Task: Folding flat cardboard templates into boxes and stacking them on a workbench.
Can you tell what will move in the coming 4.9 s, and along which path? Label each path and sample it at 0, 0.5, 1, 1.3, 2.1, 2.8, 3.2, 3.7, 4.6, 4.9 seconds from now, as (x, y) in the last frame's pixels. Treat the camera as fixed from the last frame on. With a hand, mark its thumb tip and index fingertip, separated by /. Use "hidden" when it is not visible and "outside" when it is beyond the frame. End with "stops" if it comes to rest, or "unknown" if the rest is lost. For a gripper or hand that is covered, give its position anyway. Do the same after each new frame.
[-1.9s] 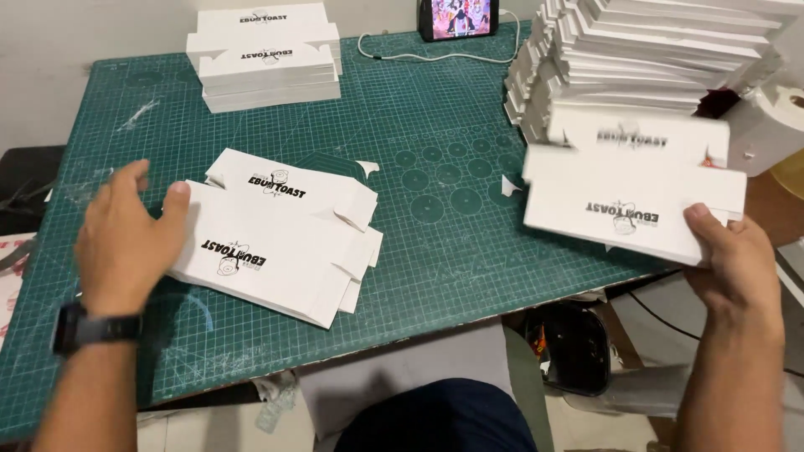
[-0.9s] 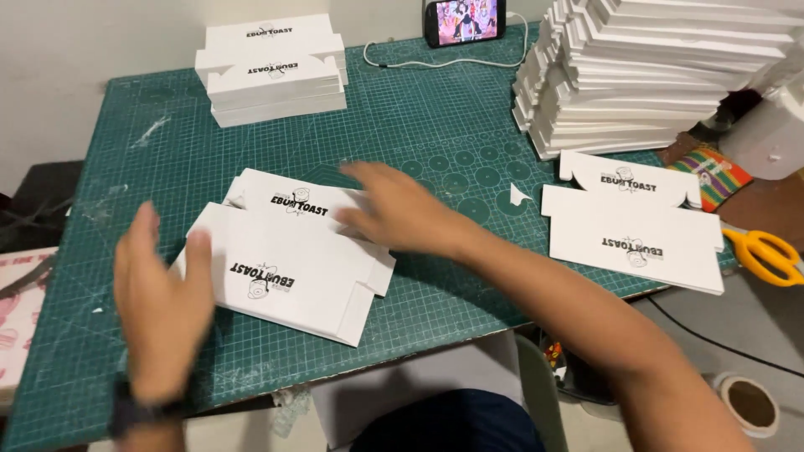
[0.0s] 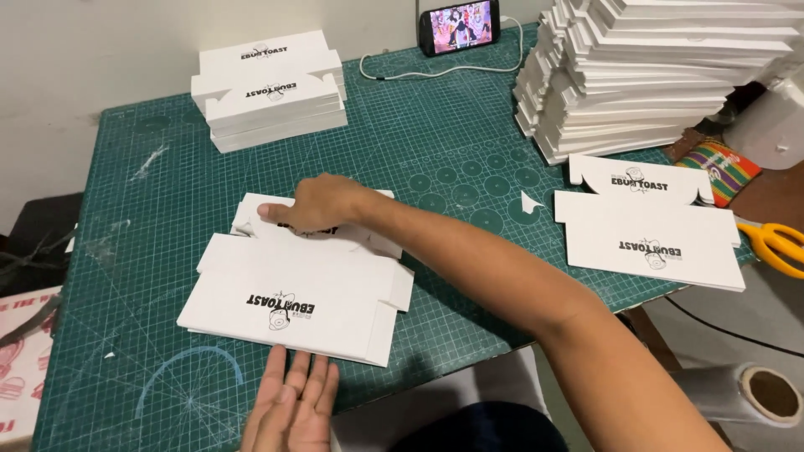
thick bundle of white printed box templates: (299, 276) (302, 272) (263, 276) (271, 293) (303, 276) (302, 276) (297, 271) (307, 270) (309, 270) (274, 251)
right hand: (253, 210)/(316, 228) (258, 234)/(311, 221) (257, 313)/(261, 235) (295, 318)/(291, 241) (401, 254)/(399, 192) (395, 249)/(395, 197) (398, 251)/(397, 196) (401, 248)/(396, 199) (400, 249)/(396, 209) (393, 288)/(407, 148)

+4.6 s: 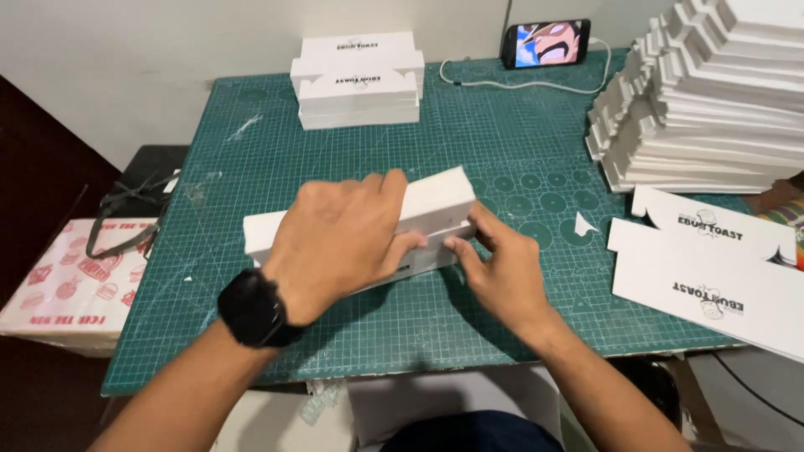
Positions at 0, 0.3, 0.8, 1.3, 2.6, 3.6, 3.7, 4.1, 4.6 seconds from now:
thick bundle of white printed box templates: (367, 236) (350, 202) (419, 73) (370, 12) (353, 59) (352, 64) (352, 64) (351, 61) (343, 62)
left hand: (424, 238)/(377, 209) (388, 229)/(311, 196) (227, 90)/(154, 79) outside (309, 71)/(292, 110) (320, 108)/(303, 92) (320, 106)/(303, 92) (316, 110)/(299, 99) (307, 114)/(290, 98)
right hand: (450, 237)/(453, 200) (439, 264)/(476, 143) (452, 153)/(480, 121) outside (377, 45)/(402, 79) (377, 50)/(422, 94) (377, 50)/(422, 93) (392, 29)/(433, 85) (392, 105)/(396, 53)

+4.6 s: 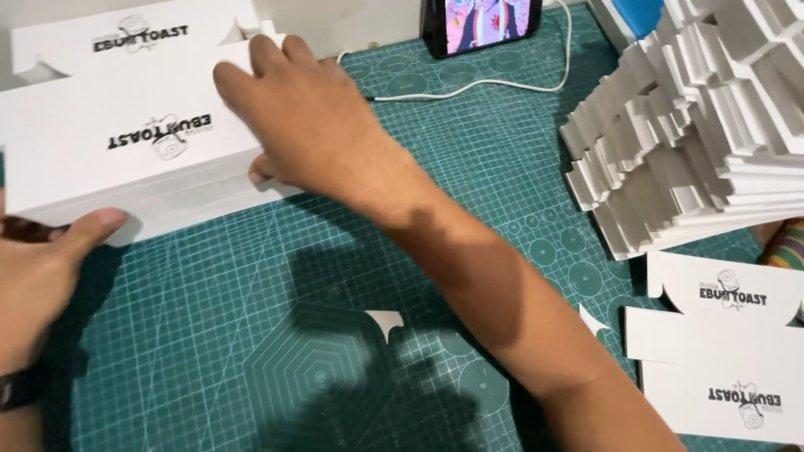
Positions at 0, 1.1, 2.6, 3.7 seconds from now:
thick bundle of white printed box templates: (144, 110) (155, 99) (142, 129) (144, 130)
left hand: (113, 206)/(66, 181) (200, 211)/(147, 153) (1, 222)/outside (104, 207)/(35, 178)
right hand: (267, 176)/(243, 93) (242, 181)/(242, 90) (267, 108)/(305, 79) (276, 122)/(299, 72)

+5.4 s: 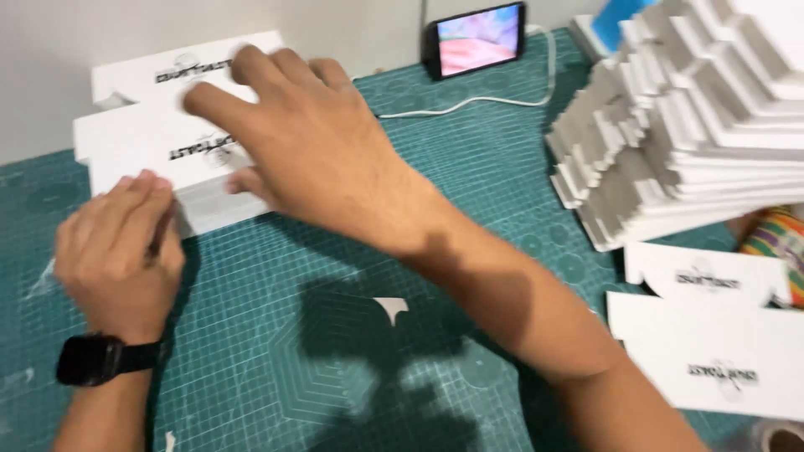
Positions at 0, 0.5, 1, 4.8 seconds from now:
thin bundle of white printed box templates: (706, 329) (706, 329) (713, 335) (427, 396)
right hand: (237, 190)/(200, 106) (713, 308)/(694, 245) (692, 316)/(689, 253) unknown

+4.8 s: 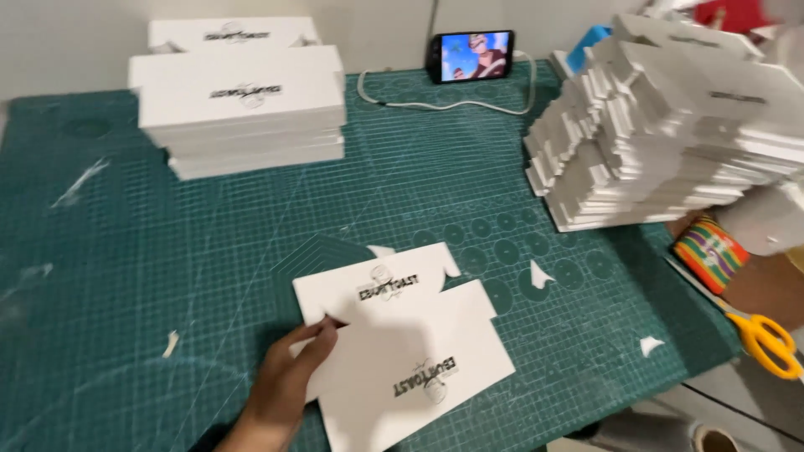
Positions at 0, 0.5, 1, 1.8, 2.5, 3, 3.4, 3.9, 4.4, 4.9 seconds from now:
thin bundle of white printed box templates: (402, 345) (355, 386) (391, 365) (423, 313) (418, 331) (425, 314) (440, 335) (440, 362) (442, 364) (439, 352)
thin bundle of white printed box templates: hidden (425, 313) (407, 353) (438, 351) (429, 375) (439, 361) (451, 375) (452, 398) (453, 402) (455, 391)
left hand: (332, 332)/(348, 327) (258, 319)/(349, 317) (347, 393)/(348, 335) (342, 409)/(292, 344) (336, 433)/(301, 400) outside/(254, 387) (351, 417)/(286, 385) (341, 414)/(320, 408) (347, 425)/(328, 419) (346, 422)/(321, 409)

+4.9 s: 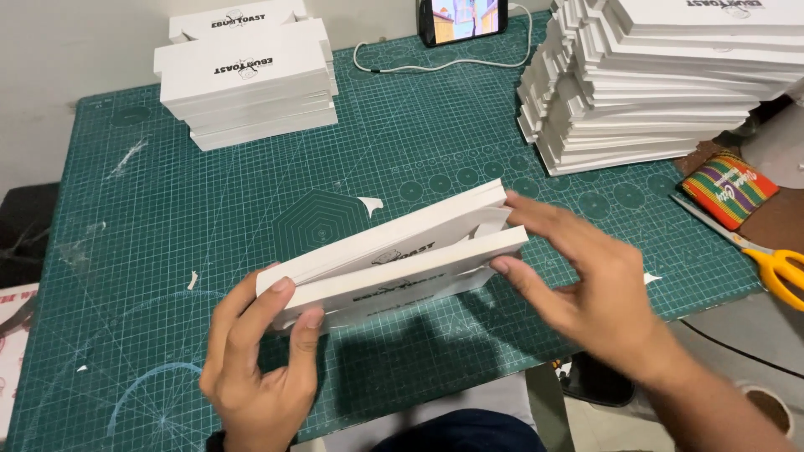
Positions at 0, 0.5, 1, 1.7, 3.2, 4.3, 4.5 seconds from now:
thin bundle of white printed box templates: (387, 249) (389, 247) (390, 262) (392, 271) outside outside outside
thin bundle of white printed box templates: (402, 282) (406, 312) (402, 305) (398, 286) hidden hidden hidden
left hand: (311, 308)/(283, 289) (325, 330)/(282, 278) (326, 327)/(284, 294) (318, 306)/(272, 284) outside outside outside
right hand: (496, 267)/(506, 217) (511, 298)/(528, 269) (505, 286)/(513, 228) (493, 255)/(487, 202) outside outside outside

